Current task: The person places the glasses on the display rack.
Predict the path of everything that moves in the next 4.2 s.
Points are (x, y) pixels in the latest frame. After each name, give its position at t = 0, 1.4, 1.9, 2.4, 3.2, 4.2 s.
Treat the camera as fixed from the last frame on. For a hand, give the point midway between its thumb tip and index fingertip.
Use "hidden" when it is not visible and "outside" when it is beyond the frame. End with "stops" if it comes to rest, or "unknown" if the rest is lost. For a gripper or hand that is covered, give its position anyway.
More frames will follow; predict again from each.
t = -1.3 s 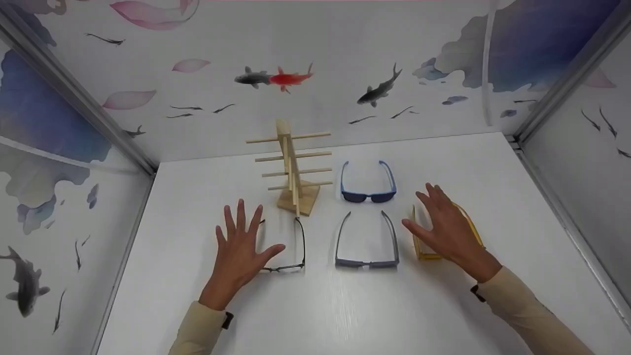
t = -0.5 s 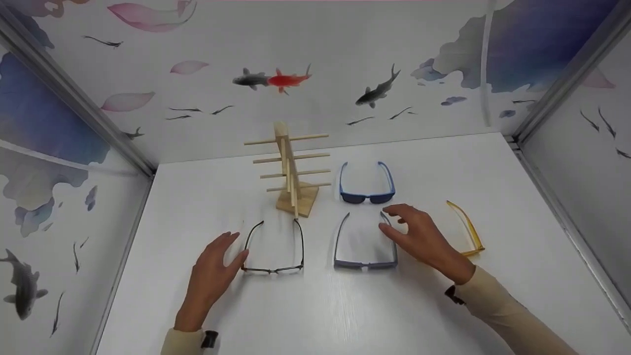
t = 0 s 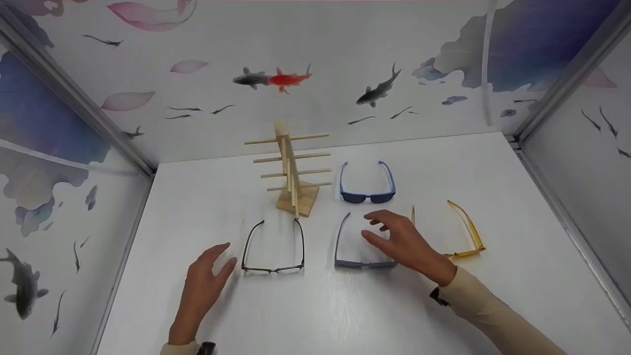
left hand: (239, 252) (239, 260) (246, 261) (250, 259) (253, 253) (255, 258)
right hand: (366, 227) (322, 246) (315, 250) stops

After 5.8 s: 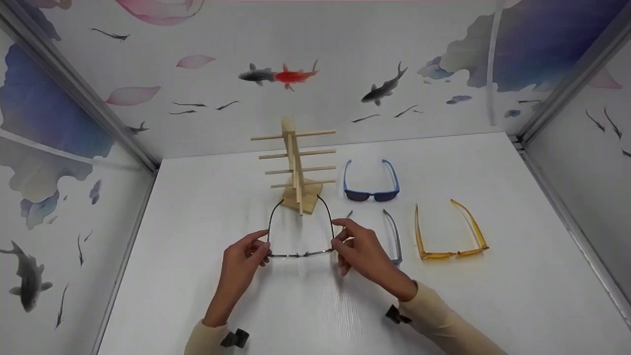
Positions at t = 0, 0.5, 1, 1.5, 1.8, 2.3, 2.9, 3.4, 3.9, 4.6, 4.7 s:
black thin-framed eyeglasses: (301, 254) (302, 247) (302, 236) (302, 223) (300, 218) (301, 211) stops
left hand: (276, 239) (276, 231) (276, 220) (277, 208) (276, 205) (277, 199) stops
right hand: (335, 234) (335, 228) (335, 217) (334, 203) (333, 199) stops

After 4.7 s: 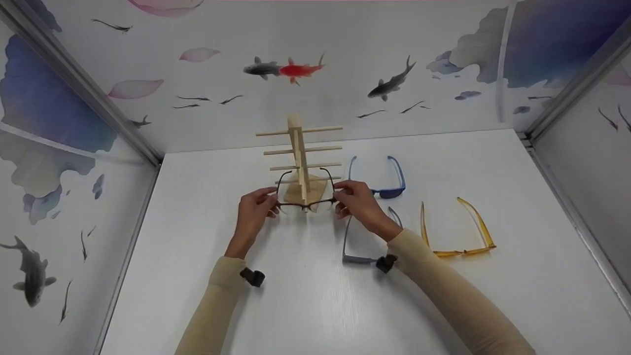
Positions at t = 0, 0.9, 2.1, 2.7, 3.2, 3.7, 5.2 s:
left hand: (283, 194) (274, 217) (313, 234) (331, 240) (342, 240) (346, 238) (348, 238)
right hand: (337, 191) (364, 200) (403, 224) (409, 234) (408, 241) stops

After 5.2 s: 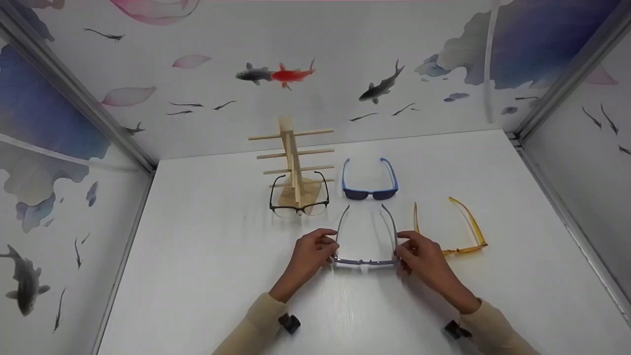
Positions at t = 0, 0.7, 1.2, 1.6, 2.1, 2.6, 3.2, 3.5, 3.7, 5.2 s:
gray sunglasses: (366, 262) (364, 260) (359, 258) (354, 256) (340, 254) (332, 251) (321, 246) (316, 243) (313, 242) (300, 217)
left hand: (342, 240) (338, 236) (333, 235) (327, 234) (313, 233) (304, 229) (293, 226) (287, 224) (285, 223) (274, 200)
right hand: (399, 243) (396, 240) (391, 237) (385, 235) (373, 230) (366, 226) (355, 221) (349, 218) (347, 217) (334, 194)

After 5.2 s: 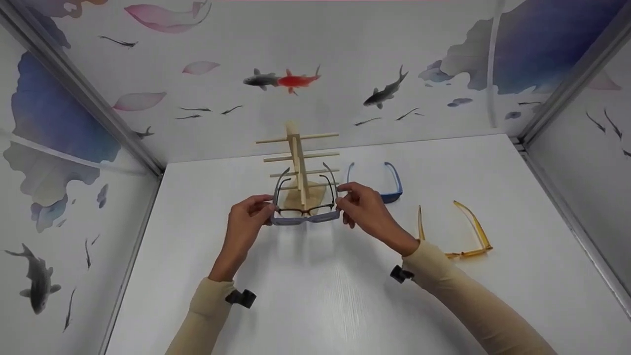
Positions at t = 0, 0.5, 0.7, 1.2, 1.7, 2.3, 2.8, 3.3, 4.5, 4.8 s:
gray sunglasses: (306, 219) (304, 214) (303, 212) (303, 205) (304, 202) stops
left hand: (280, 203) (279, 198) (278, 196) (279, 190) (280, 187) (279, 186) (280, 186) (271, 188) (277, 218) (288, 230)
right hand: (339, 196) (338, 193) (337, 190) (336, 184) (336, 182) (335, 180) (335, 181) (347, 182) (392, 193) (404, 199)

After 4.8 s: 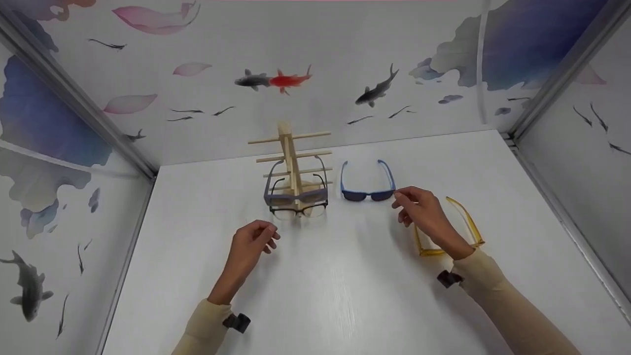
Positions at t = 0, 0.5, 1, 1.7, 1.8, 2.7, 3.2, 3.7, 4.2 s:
left hand: (283, 229) (300, 237) (316, 242) (343, 243) (347, 244) (376, 243) (394, 245) (410, 243) (418, 238)
right hand: (398, 196) (410, 200) (426, 204) (455, 208) (458, 209) (472, 218) (471, 219) (471, 222) (474, 226)

